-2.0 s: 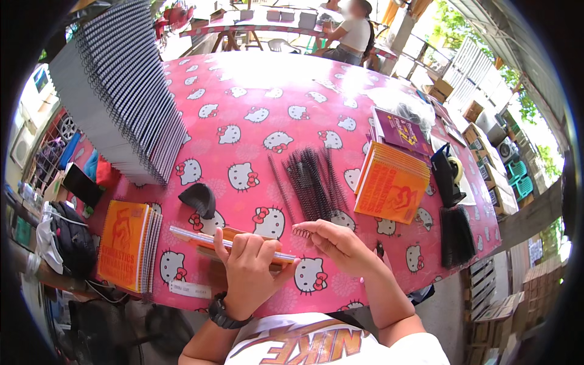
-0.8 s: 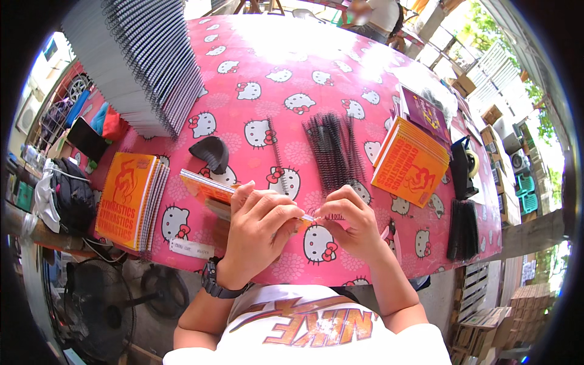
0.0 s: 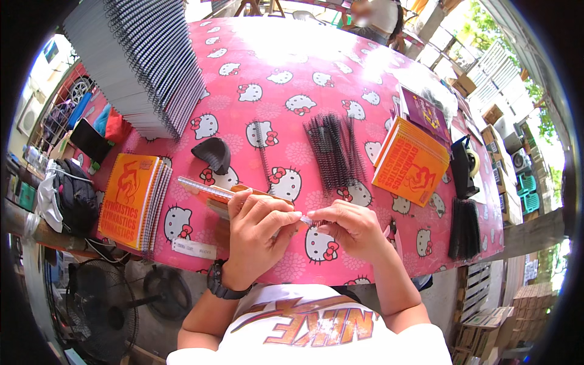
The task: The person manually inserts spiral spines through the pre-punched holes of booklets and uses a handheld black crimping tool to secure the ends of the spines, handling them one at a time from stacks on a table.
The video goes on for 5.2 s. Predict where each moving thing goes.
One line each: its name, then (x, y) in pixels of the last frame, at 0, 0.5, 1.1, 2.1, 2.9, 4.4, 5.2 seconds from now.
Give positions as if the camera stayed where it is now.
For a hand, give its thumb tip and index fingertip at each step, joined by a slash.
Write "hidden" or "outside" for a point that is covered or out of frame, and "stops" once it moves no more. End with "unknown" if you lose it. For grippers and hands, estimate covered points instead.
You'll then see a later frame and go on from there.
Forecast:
orange booklet: (226, 198) (231, 198) (241, 202) (226, 202) (242, 203) (240, 214) (260, 210)
black handheld tool: (212, 154) (212, 154) (212, 154) (255, 169) (338, 201) (271, 215) (260, 180)
black spiral coil: (321, 222) (320, 221) (340, 242) (344, 251) (352, 250) (334, 241) (301, 222)
left hand: (298, 224)/(296, 220) (302, 222)/(302, 217) (311, 239)/(309, 229) (300, 238)/(297, 226) (292, 235)/(280, 218) (259, 223)/(222, 170) (228, 190)/(212, 163)
right hand: (319, 230)/(313, 217) (321, 231)/(316, 213) (255, 161)/(252, 145) (261, 187)/(256, 177) (353, 213)/(311, 201) (292, 227)/(265, 211) (276, 188)/(267, 180)

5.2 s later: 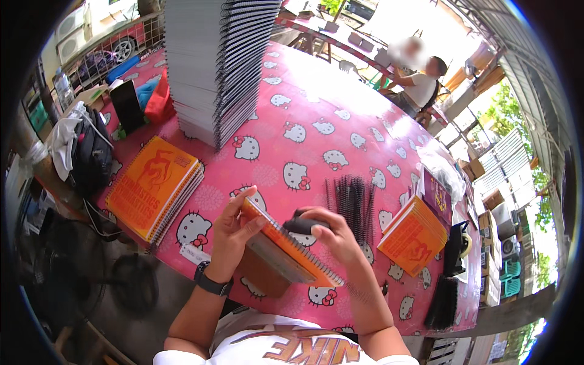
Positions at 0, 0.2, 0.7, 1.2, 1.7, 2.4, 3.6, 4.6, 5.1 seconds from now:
orange booklet: (287, 248) (290, 253) (292, 251) (305, 260) (323, 272) (203, 204) (154, 179) (159, 185) (159, 185)
orange booklet: (414, 238) (414, 238) (414, 238) (414, 238) (414, 238) (414, 238) (405, 241) (362, 237) (295, 237)
black spiral coil: (324, 268) (316, 265) (313, 256) (318, 262) (347, 263) (186, 164) (181, 208) (182, 200) (182, 200)
left hand: (264, 220)/(255, 190) (264, 223)/(260, 193) (273, 228)/(272, 196) (272, 225)/(277, 205) (336, 265)/(338, 259) (95, 200)/(104, 184) (204, 174)/(210, 144) (307, 216)/(305, 207) (252, 212)/(249, 194)
right hand: (314, 235)/(301, 223) (307, 237)/(294, 222) (330, 237)/(297, 219) (306, 235)/(311, 210) (337, 271)/(351, 259) (418, 272)/(416, 234) (419, 228)/(425, 216) (393, 242)/(419, 223) (322, 279)/(326, 268)

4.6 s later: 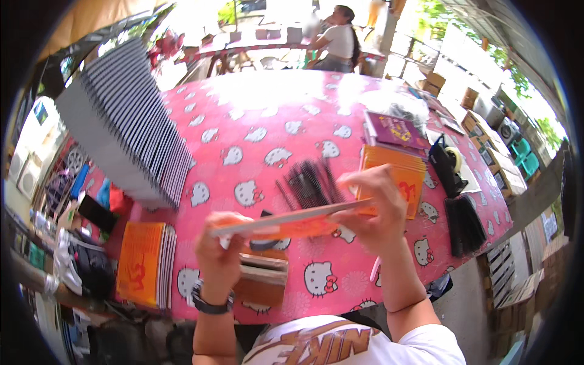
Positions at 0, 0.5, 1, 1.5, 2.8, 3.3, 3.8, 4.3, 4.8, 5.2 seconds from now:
orange booklet: (297, 224) (252, 249) (237, 261) (248, 262) (235, 256) (237, 258) (232, 257) (231, 255) (241, 258) (254, 265)
black handheld tool: (265, 239) (265, 239) (265, 239) (265, 239) (265, 239) (268, 237) (310, 244) (311, 255) (297, 259) (291, 243)
black spiral coil: hidden hidden (284, 192) (312, 210) (318, 268) (330, 268) (338, 282) (338, 271) (328, 277) (309, 273)
left hand: (245, 229)/(238, 223) (207, 247)/(200, 234) (201, 258)/(197, 247) (195, 247)/(193, 237) (307, 276)/(300, 256) (300, 277)/(293, 269) (300, 278)/(297, 269) (301, 280)/(292, 269) (279, 272)/(266, 265) (270, 269)/(255, 256)
right hand: (329, 213)/(343, 182) (303, 272)/(299, 261) (286, 201)/(289, 193) (317, 216)/(307, 207) (314, 271)/(306, 253) (274, 251)/(260, 219) (309, 263)/(301, 236) (333, 243)/(299, 252) (316, 265)/(295, 252) (311, 254)/(291, 242)

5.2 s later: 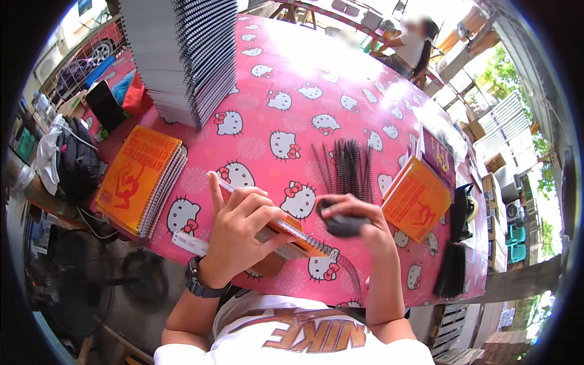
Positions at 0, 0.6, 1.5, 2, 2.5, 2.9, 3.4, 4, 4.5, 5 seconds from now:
orange booklet: (278, 226) (278, 226) (254, 214) (252, 209) (271, 222) (273, 227) (275, 234) (301, 241) (309, 240) (322, 259)
black handheld tool: (341, 220) (316, 215) (287, 227) (281, 217) (290, 209) (281, 205) (264, 211) (297, 192) (303, 188) (303, 188)
black spiral coil: (336, 256) (337, 251) (333, 263) (329, 254) (317, 249) (316, 246) (304, 252) (315, 243) (320, 227) (328, 226)
wooden slotted stand: (271, 255) (271, 255) (271, 255) (271, 255) (271, 255) (271, 255) (271, 255) (271, 255) (267, 254) (255, 237)
left hand: (288, 235)/(282, 216) (289, 234)/(281, 217) (264, 227)/(256, 187) (260, 219)/(240, 169) (243, 196)/(234, 165) (225, 193)/(221, 175) (225, 193)/(226, 177) (257, 206)/(259, 189) (310, 233)/(309, 223) (333, 233)/(329, 217)
right hand: (354, 239)/(321, 215) (323, 239)/(309, 212) (310, 236)/(279, 200) (300, 221)/(278, 189) (301, 220)/(283, 194) (285, 211)/(271, 182) (271, 216)/(260, 189) (303, 203)/(312, 180) (314, 243)/(327, 221) (331, 234)/(334, 222)

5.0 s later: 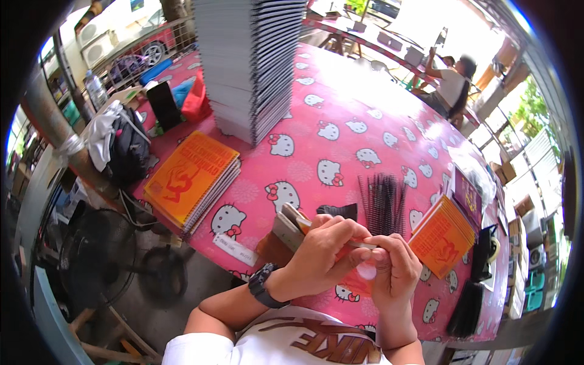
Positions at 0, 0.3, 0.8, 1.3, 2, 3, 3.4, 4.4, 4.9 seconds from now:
orange booklet: (354, 272) (288, 220) (189, 175) (195, 177) (181, 183) (177, 188) (180, 182) (187, 174) (187, 174)
black spiral coil: (363, 245) (298, 214) (210, 186) (217, 187) (204, 198) (201, 202) (204, 198) (204, 192) (204, 192)
left hand: (367, 251)/(365, 238) (221, 182)/(232, 167) (137, 189)/(134, 187) (151, 183)/(152, 176) (135, 191)/(140, 181) (141, 201)/(135, 184) (139, 194)/(138, 180) (110, 199)/(116, 186) (207, 193)/(200, 170)
right hand: (365, 251)/(369, 241) (420, 238)/(424, 209) (416, 236)/(416, 230) (233, 150)/(234, 140) (216, 156)/(215, 152) (212, 160)/(212, 155) (214, 161)/(212, 151) (444, 211)/(444, 205) (454, 220)/(460, 217)

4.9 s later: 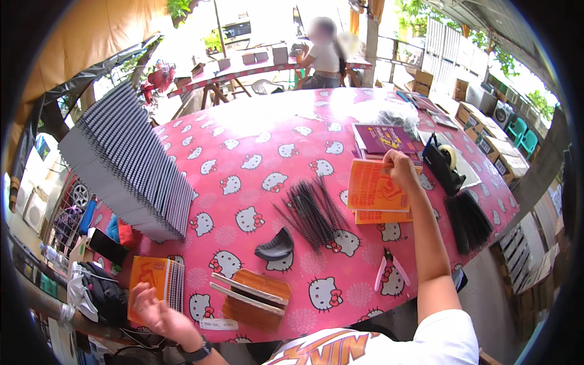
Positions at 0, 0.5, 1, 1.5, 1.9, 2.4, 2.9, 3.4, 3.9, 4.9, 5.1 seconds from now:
orange booklet: (379, 187) (237, 245) (242, 252) (255, 248) (260, 266) (254, 269) (255, 270) (256, 270) (254, 272) (243, 285) (242, 286)
left hand: (157, 303)/(145, 290) (192, 264)/(184, 253) (193, 271)/(185, 256) (207, 267)/(200, 253) (189, 296)/(179, 287) (189, 333)/(180, 336) (183, 332)/(179, 335) (180, 333)/(173, 337) (164, 306)/(151, 309) (194, 274)/(199, 274) (192, 273)/(199, 278)
right hand: (379, 171)/(383, 165) (314, 228)/(320, 211) (289, 287)/(288, 258) (303, 278)/(301, 274) (305, 292)/(294, 268) (308, 292)/(286, 269) (308, 291)/(290, 269) (309, 290)/(293, 270) (309, 287)/(296, 268) (295, 223)/(297, 220) (298, 225)/(306, 216)

